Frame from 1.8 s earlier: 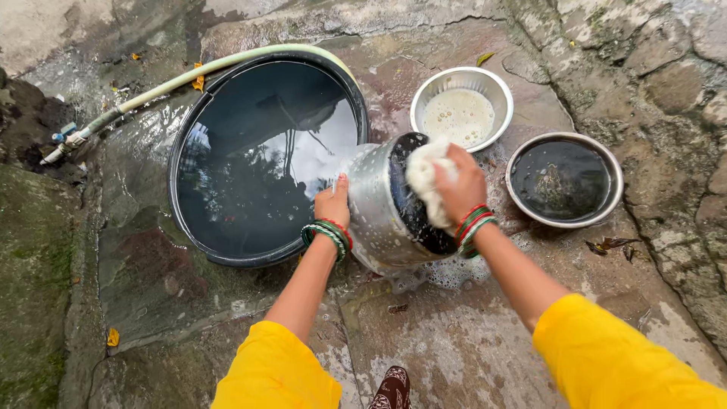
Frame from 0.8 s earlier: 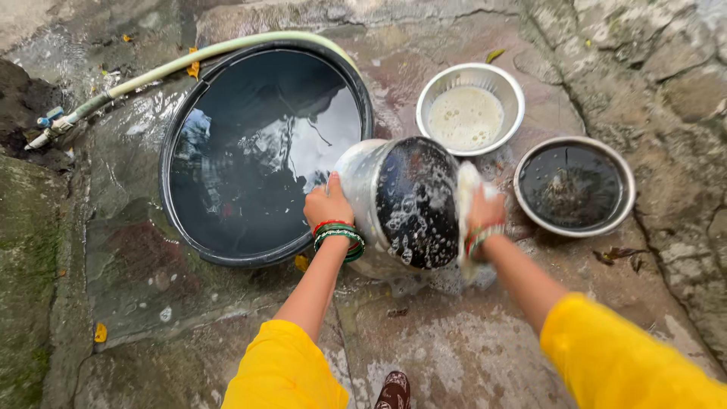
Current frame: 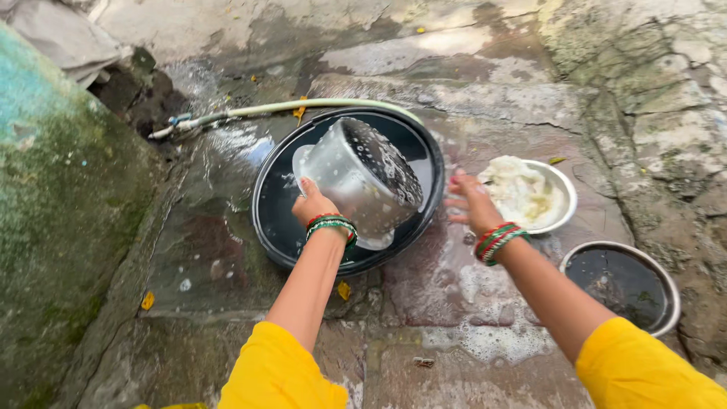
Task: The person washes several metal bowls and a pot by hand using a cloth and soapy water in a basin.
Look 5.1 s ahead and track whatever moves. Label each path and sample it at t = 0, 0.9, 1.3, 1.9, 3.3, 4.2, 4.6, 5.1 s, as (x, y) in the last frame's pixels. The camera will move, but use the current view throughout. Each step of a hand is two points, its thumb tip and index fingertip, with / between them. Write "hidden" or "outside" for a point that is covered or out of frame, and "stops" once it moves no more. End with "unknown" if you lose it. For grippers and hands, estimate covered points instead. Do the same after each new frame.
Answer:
aluminium pot with black base: (361, 180) (345, 165) (361, 176) (363, 161) (349, 184) (340, 171) (342, 175) (347, 176)
left hand: (305, 176)/(325, 191) (370, 229)/(352, 214) (365, 241)/(363, 224) (343, 232)/(342, 206) (326, 130)/(322, 160) (329, 161)/(307, 183) (334, 167)/(313, 187) (340, 172)/(314, 189)
right hand: (463, 175)/(453, 182) (407, 196)/(396, 214) (418, 194)/(405, 204) (427, 183)/(403, 193) (337, 146)/(367, 123) (376, 146)/(382, 146) (357, 151)/(375, 149) (366, 146)/(383, 153)

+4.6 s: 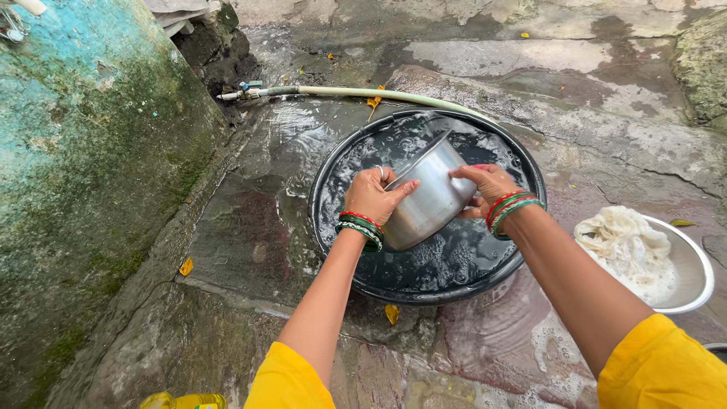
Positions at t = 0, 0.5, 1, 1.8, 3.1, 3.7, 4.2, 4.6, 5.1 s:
aluminium pot with black base: (423, 193) (427, 196) (415, 190) (403, 179) (436, 178) (414, 178) (423, 202) (447, 196) (430, 157)
left hand: (419, 185)/(388, 200) (424, 192)/(388, 203) (439, 215)/(413, 215) (430, 214)/(420, 201) (408, 230)/(399, 219) (380, 237)/(380, 224) (431, 181)/(431, 182) (410, 144)/(401, 155) (347, 162)/(372, 184)
right hand: (449, 171)/(462, 168) (457, 165)/(472, 175) (469, 174)/(489, 154) (477, 206)/(490, 185) (451, 240)/(448, 234) (485, 197)/(486, 200) (439, 168)/(443, 158) (485, 143)/(466, 163) (459, 201)/(450, 204)

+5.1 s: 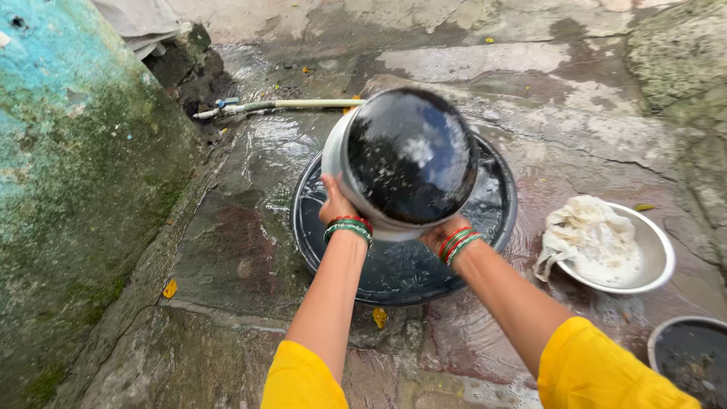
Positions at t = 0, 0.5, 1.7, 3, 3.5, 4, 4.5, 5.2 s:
aluminium pot with black base: (401, 162) (415, 172) hidden hidden hidden hidden hidden hidden
steel bowl with blackened inside: (691, 358) (691, 358) (691, 358) (691, 358) (691, 358) (691, 358) (691, 358) (708, 333)
left hand: (324, 172)/(350, 192) (343, 186)/(352, 202) outside outside (579, 252)/(562, 230) (540, 302)/(520, 280) (615, 361)/(589, 337) (624, 327)/(618, 329)
right hand: (434, 203)/(426, 207) (467, 210)/(455, 207) unknown

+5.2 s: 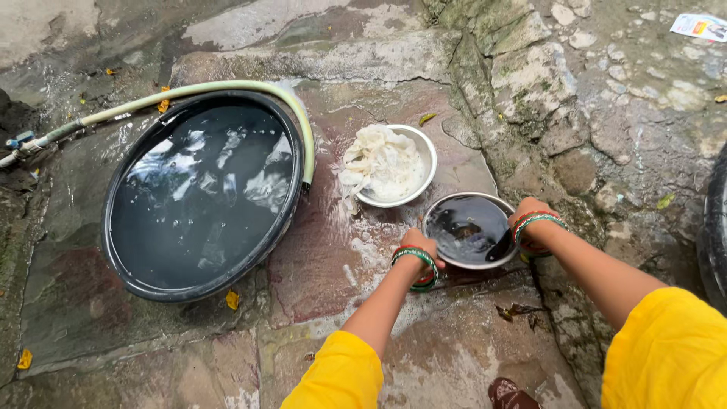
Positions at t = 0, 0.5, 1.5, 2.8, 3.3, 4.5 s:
white cloth: (378, 161) (378, 161) (378, 161) (358, 164) (380, 166) (400, 222)
steel bowl with blackened inside: (470, 231) (486, 158) (307, 274) (283, 277) (279, 268) (260, 332)
left hand: (428, 246)/(428, 248) (455, 215)/(445, 208) (298, 335)/(285, 319) (337, 258)/(330, 242) (319, 256)/(318, 244) (297, 285)/(290, 277)
right hand: (515, 223)/(525, 218) (524, 141)/(539, 132) (388, 204)/(399, 207) (366, 198)/(364, 174) (396, 174)/(381, 162) (405, 215)/(404, 191)

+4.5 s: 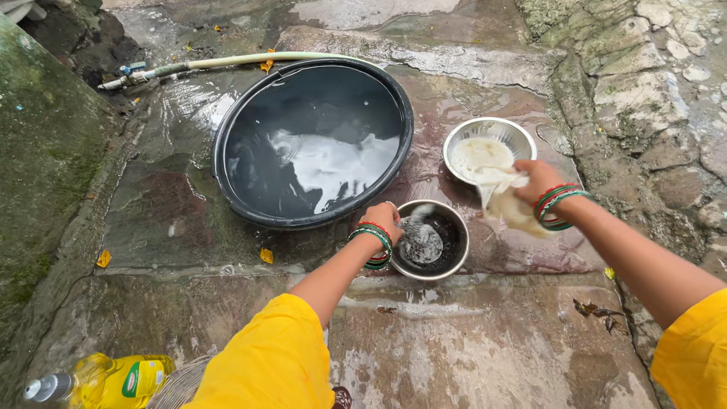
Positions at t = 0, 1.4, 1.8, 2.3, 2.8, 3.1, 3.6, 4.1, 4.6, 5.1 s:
white cloth: (508, 195) (524, 220) stops
steel bowl with blackened inside: (428, 240) (428, 249) (427, 252) (441, 247) (443, 240) (444, 241) (445, 245) (444, 250) (444, 248) (445, 244)
steel wool scrubber: (421, 243) (438, 251) (427, 270) (433, 264) (441, 259) (443, 259) (447, 261) (446, 263) (435, 268) (437, 271)
left hand: (402, 232)/(396, 224) (400, 238)/(398, 223) (399, 240)/(397, 225) (427, 221)/(419, 222) (425, 218)/(419, 214) (428, 219)/(423, 214) (420, 228)/(419, 218) (414, 237)/(422, 219) stops
right hand: (512, 191)/(513, 169) (457, 248)/(451, 234) (429, 287)/(428, 276) (450, 279)/(438, 261) (428, 277)/(427, 261) (432, 282)/(426, 272) (432, 282)/(428, 264) (440, 282)/(435, 275) (431, 287)/(431, 277) (421, 276)/(422, 262)

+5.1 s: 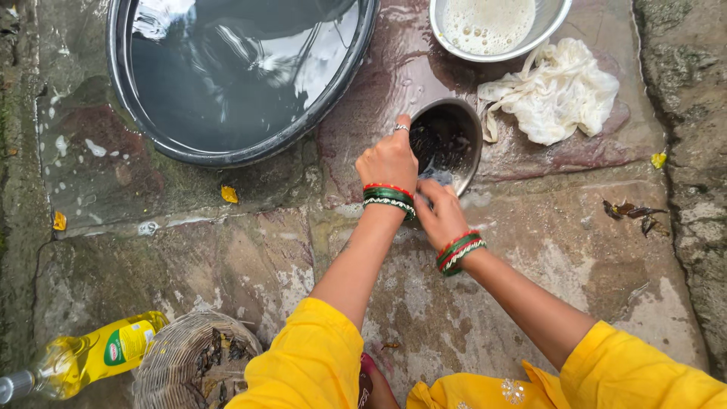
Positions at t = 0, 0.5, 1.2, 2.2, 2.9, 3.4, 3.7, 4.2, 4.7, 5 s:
steel bowl with blackened inside: (441, 150) (441, 147) (440, 151) (432, 144) (433, 146) (430, 144) (434, 152) (424, 148) (421, 142) (421, 135)
steel wool scrubber: (436, 182) (433, 178) (431, 177) (436, 159) (440, 164) (443, 165) (439, 160) (440, 173) (437, 142) (416, 172)
left hand: (399, 142)/(404, 117) (397, 137)/(396, 121) (397, 136)/(395, 121) (389, 133)/(383, 123) (391, 136)/(386, 122) (388, 138)/(382, 130) (393, 133)/(388, 121) (381, 153)/(376, 135) (380, 141)/(377, 114) (380, 140)/(376, 113)
right hand: (415, 196)/(415, 176) (414, 202)/(414, 194) (431, 195)/(425, 184) (422, 183)/(418, 176) (407, 181)/(409, 182) (407, 183)/(415, 181) (432, 174)/(438, 169) (396, 191)/(399, 185) (438, 163)/(436, 161) (406, 182)/(411, 182)

